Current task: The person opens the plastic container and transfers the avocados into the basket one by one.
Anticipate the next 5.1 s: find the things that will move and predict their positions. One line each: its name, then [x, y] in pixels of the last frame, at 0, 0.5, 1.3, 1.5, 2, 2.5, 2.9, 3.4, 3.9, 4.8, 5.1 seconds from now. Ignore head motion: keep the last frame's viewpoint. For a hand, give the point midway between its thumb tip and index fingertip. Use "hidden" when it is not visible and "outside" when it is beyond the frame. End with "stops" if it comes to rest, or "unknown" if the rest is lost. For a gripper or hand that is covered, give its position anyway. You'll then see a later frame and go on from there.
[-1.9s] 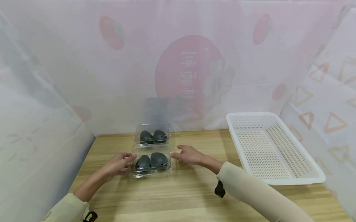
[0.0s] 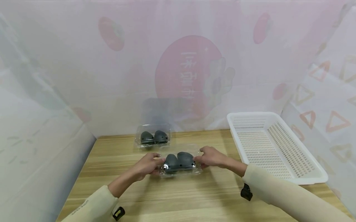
clear plastic clamshell container: [180, 162] [190, 155] [197, 151] stops
dark green avocado: [185, 160] [195, 153] [202, 150] stops
left hand: [159, 158] [169, 151] [175, 147] [175, 147] [176, 146] [189, 146] [201, 150] [210, 157] [211, 159] stops
right hand: [192, 154] [202, 149] [207, 148] [207, 148] [207, 152] [213, 160] [213, 164] [213, 164] stops

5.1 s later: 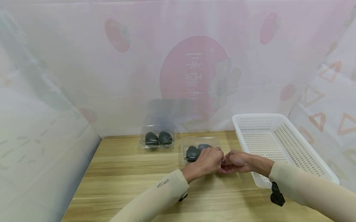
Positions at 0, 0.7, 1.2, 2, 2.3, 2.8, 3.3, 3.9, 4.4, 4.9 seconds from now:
left hand: [213, 161] [215, 160] [215, 160] [196, 149] [188, 149] [175, 152] [175, 160] [180, 163] stops
right hand: [215, 165] [214, 165] [216, 164] [214, 146] [205, 147] [193, 154] [183, 158] [181, 162] stops

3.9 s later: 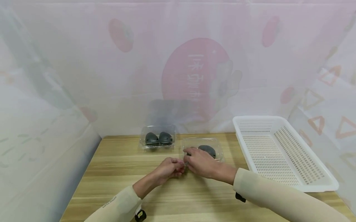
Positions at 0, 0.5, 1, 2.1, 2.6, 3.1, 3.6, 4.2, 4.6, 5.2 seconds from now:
left hand: [180, 164] [181, 165] [181, 165] [180, 165] [179, 167] [178, 163] [179, 154] [184, 152] stops
right hand: [181, 163] [182, 162] [182, 163] [180, 159] [183, 155] [189, 149] [192, 142] [197, 134] [199, 128] [203, 120]

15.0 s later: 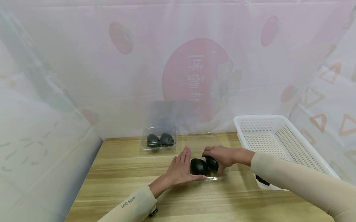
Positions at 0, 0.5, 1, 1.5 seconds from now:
dark green avocado: [212, 163] [211, 158] [209, 153] [212, 148]
right hand: [205, 164] [203, 160] [200, 155] [201, 149]

